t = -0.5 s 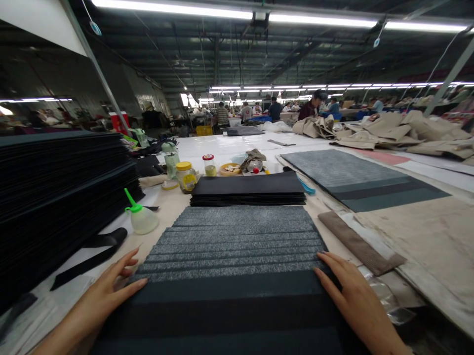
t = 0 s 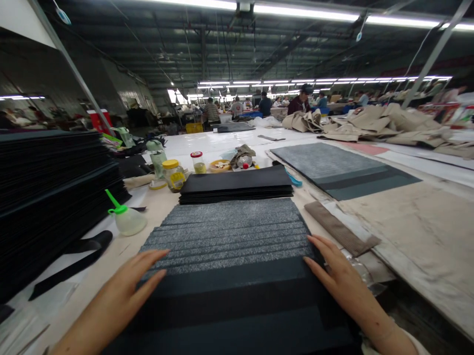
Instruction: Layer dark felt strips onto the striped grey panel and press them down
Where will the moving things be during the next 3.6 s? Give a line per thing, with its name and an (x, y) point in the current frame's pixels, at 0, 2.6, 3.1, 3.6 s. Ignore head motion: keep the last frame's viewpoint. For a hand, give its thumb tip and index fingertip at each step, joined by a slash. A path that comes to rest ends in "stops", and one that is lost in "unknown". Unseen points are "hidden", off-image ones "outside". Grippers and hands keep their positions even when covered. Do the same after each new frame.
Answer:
fanned stack of grey and dark teal panels: (233, 247) (238, 207) (233, 207) (233, 207)
dark teal panel with black stripe: (237, 306) (238, 246) (227, 246) (227, 244)
right hand: (310, 259)/(308, 239) (301, 187)/(287, 186) unknown

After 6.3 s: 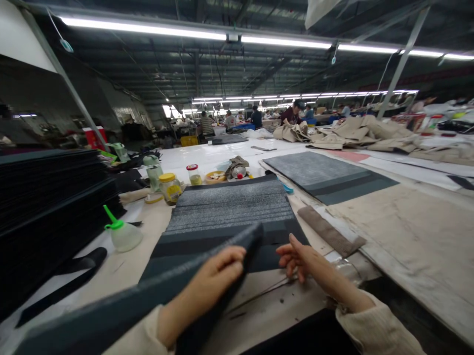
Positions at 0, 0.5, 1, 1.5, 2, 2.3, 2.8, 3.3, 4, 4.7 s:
dark teal panel with black stripe: (144, 314) (225, 313) (238, 291) (244, 287) (241, 287) (241, 290) (238, 301) (235, 306) (231, 313) (229, 318)
left hand: (250, 287)/(253, 289) (260, 254)/(263, 237) (294, 246)/(298, 243) (297, 247)/(304, 246) (298, 253)/(306, 250) (299, 253)/(304, 251) (280, 255)/(287, 255) (269, 262)/(277, 259) (245, 269)/(254, 265) (231, 278)/(239, 272)
right hand: (287, 237)/(277, 255) (293, 276)/(293, 284) (313, 257)/(305, 256) (314, 257)/(306, 255) (319, 253)/(309, 247) (312, 253)/(297, 238) (312, 257)/(293, 245) (304, 258)/(292, 255) (273, 265)/(263, 260) (248, 276)/(238, 276)

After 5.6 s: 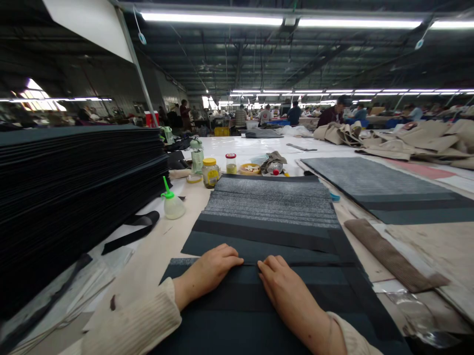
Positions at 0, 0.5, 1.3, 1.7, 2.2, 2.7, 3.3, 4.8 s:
dark teal panel with black stripe: (268, 309) (269, 308) (259, 308) (258, 307) (257, 305) (258, 304) (261, 307) (250, 309)
left hand: (236, 263)/(247, 264) (221, 265)/(231, 265) (195, 266)/(207, 266) (177, 265)/(191, 265) (164, 269)/(178, 268) (148, 271)/(166, 268) (179, 277)/(188, 267) (162, 277)/(170, 259)
right hand: (265, 271)/(260, 274) (252, 274)/(242, 271) (222, 272)/(214, 274) (216, 271)/(207, 273) (199, 272)/(192, 275) (188, 275)/(181, 276) (276, 280)/(270, 267) (179, 273)/(176, 266)

